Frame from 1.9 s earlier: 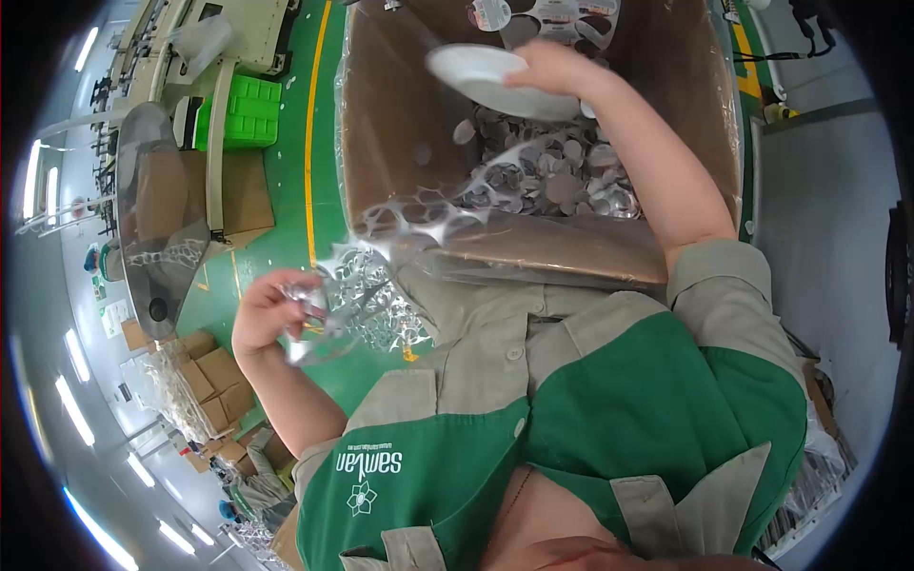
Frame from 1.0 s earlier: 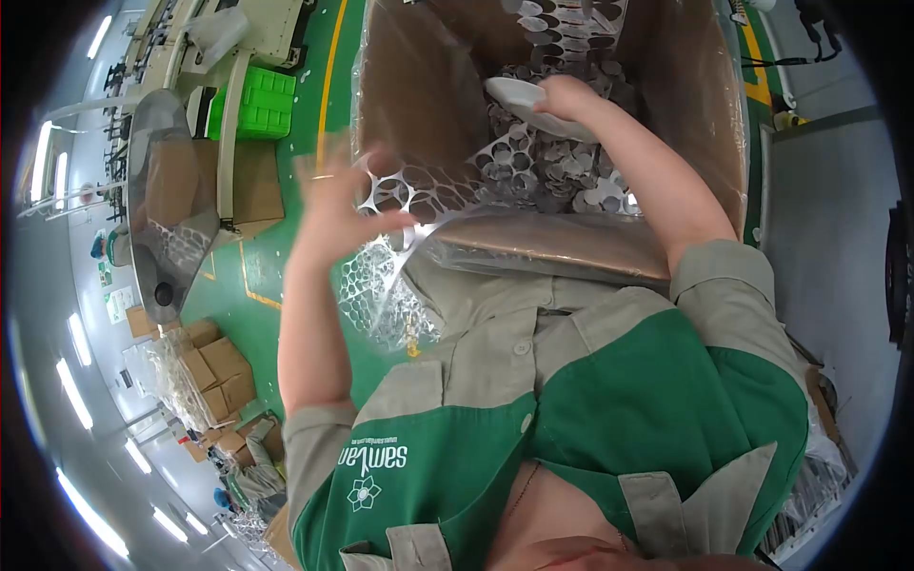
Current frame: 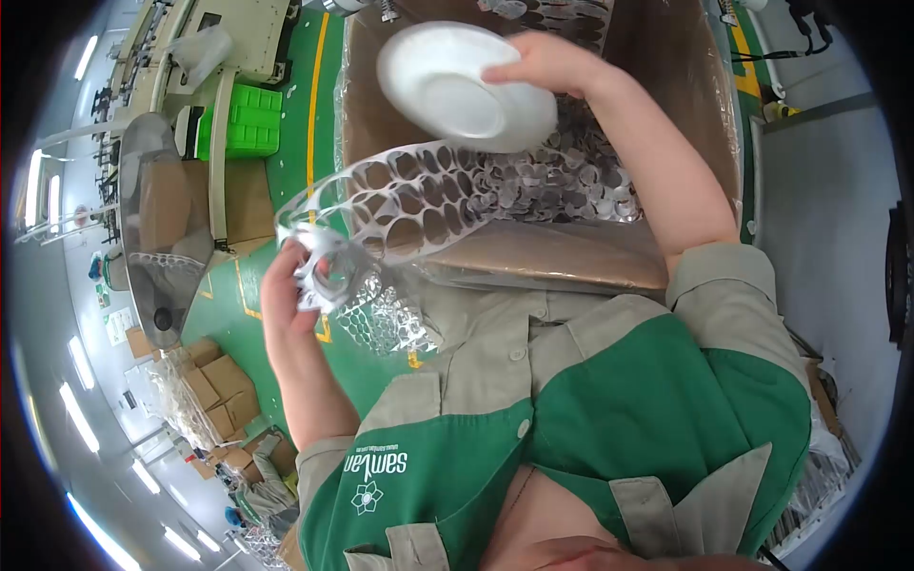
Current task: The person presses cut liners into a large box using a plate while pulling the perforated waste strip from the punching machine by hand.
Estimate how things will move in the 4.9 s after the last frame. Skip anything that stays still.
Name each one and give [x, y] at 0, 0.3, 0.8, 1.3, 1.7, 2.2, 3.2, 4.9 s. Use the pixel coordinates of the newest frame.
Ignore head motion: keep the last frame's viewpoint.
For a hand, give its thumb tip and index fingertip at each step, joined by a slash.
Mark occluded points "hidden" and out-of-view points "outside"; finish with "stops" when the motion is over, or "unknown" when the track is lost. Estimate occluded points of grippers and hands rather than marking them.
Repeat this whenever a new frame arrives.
white plate: [466, 87] [530, 159] [545, 139] [366, 24] [576, 142] [486, 143] [398, 126] [450, 155]
perforated foil waste strip: [364, 228] [304, 315] [385, 234] [385, 232] [325, 207] [273, 243] [358, 301] [292, 312]
left hand: [300, 251]/[304, 235] [234, 453]/[184, 389] [243, 272]/[213, 228] [356, 192]/[357, 188] [180, 260]/[196, 260] [101, 463]/[87, 441] [330, 249]/[316, 225] [224, 369]/[203, 344]
right hand: [488, 78]/[487, 71] [544, 151]/[545, 141] [547, 141]/[556, 125] outside [592, 156]/[596, 150] [517, 132]/[514, 131] [557, 27]/[490, 41] [527, 107]/[504, 113]

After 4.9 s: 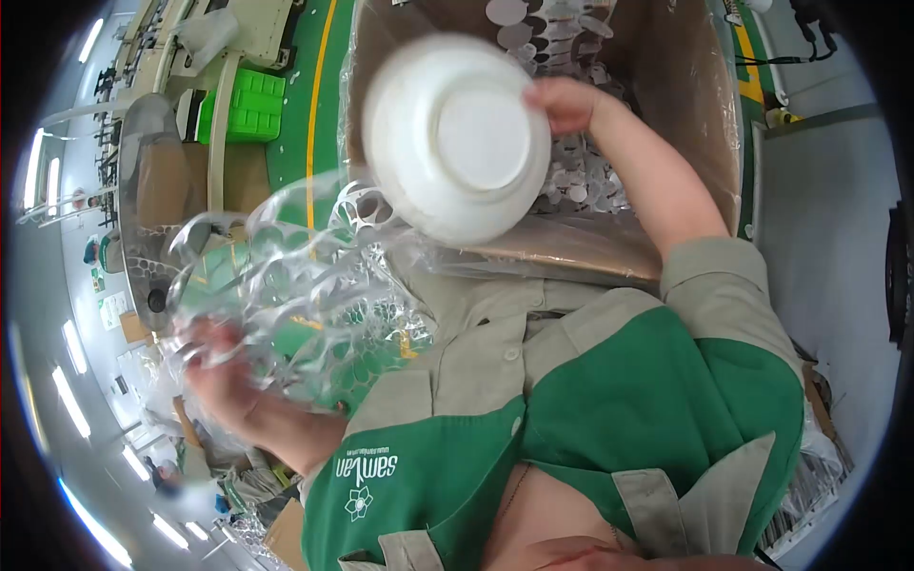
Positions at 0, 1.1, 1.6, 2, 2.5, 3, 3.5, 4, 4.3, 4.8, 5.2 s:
white plate: [457, 138] [536, 116] [408, 25] [541, 130] [402, 63] [579, 146] [551, 117] [413, 19] [601, 146] [411, 90] [579, 138]
perforated foil waste strip: [293, 285] [329, 244] [335, 228] [301, 311] [288, 301] [320, 263] [374, 223] [405, 197] [312, 196] [264, 300] [349, 229]
left hand: [220, 343]/[199, 316] [326, 245]/[288, 218] [378, 236]/[371, 227] [165, 318]/[146, 285] [135, 416]/[133, 394] [209, 408]/[223, 402] [284, 344]/[267, 351] [442, 183]/[439, 188] [155, 281]/[172, 279] [126, 452]/[114, 442] [168, 321]/[150, 314]
right hand: [535, 95]/[512, 101] [552, 130]/[554, 121] outside [558, 122]/[552, 114] [506, 41]/[477, 45] [596, 161]/[599, 154] [552, 121]/[558, 109] outside [593, 156]/[596, 147] [524, 60]/[483, 64] [591, 149]/[594, 141]

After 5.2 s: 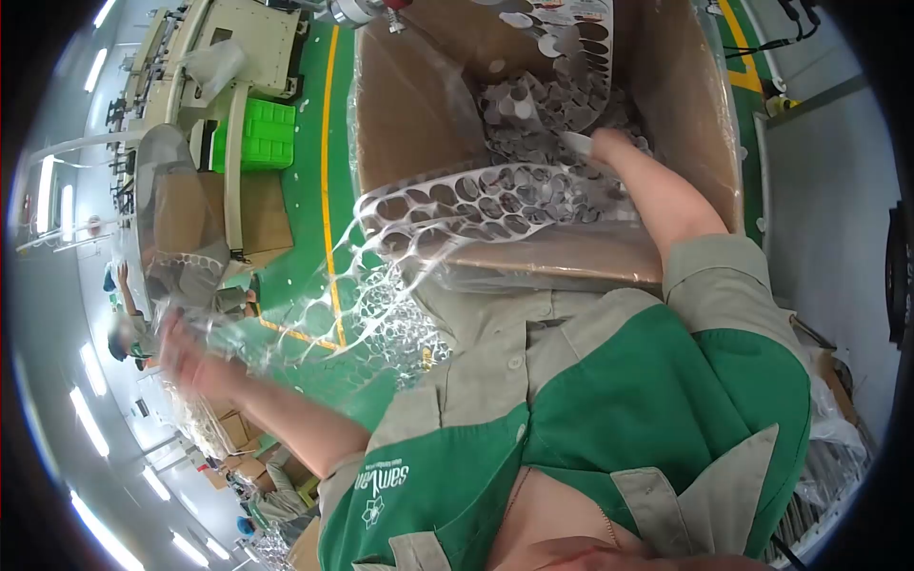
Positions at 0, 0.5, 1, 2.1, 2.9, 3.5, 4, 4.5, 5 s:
white plate: [583, 147] [360, 96] [545, 117] [449, 160] [545, 139] [525, 123] [456, 133] [455, 82] [565, 147]
perforated foil waste strip: [364, 250] [399, 259] [389, 288] [362, 286] [337, 365] [414, 254] [427, 263] [394, 258] [342, 270]
left hand: [191, 337]/[173, 330] [349, 271]/[348, 258] [303, 345]/[312, 330] [292, 244]/[303, 243] [210, 423]/[201, 405] [393, 214]/[353, 181] [387, 296]/[402, 287] [337, 330]/[330, 331] [219, 389]/[223, 382]
right hand: [595, 157]/[598, 149] [506, 35]/[459, 45] [547, 117]/[549, 105] [501, 123]/[489, 130] [561, 153]/[564, 147] [528, 127]/[532, 116] [527, 85]/[499, 98] [485, 72]/[481, 70] [577, 158]/[582, 150]

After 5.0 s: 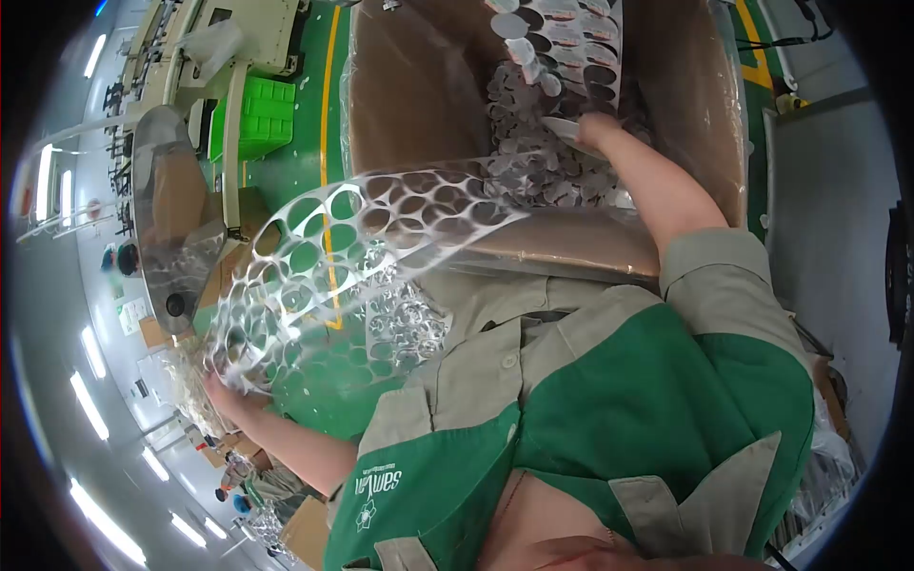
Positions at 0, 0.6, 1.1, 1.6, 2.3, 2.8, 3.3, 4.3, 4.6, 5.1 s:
white plate: [567, 130] [378, 55] [569, 117] [561, 142] [376, 79] [546, 99] [553, 137] [594, 121] [602, 150] [594, 155]
perforated foil waste strip: [336, 250] [398, 214] [342, 233] [307, 325] [404, 223] [343, 248] [294, 323] [390, 209] stops
left hand: [212, 371]/[216, 364] [397, 219]/[393, 201] [238, 315]/[226, 316] [159, 455]/[161, 447] [399, 251]/[395, 233] [257, 312]/[256, 328] [146, 454]/[139, 447] [498, 67]/[497, 61] [538, 141]/[527, 120] [546, 135]/[538, 110]
right hand: [579, 141]/[584, 133] outside [581, 125]/[585, 114] [570, 145]/[572, 142] [483, 11]/[450, 13] [554, 111]/[560, 100] [557, 142]/[563, 137] [594, 125]/[609, 112] [601, 151]/[611, 140] [607, 160]/[618, 146]

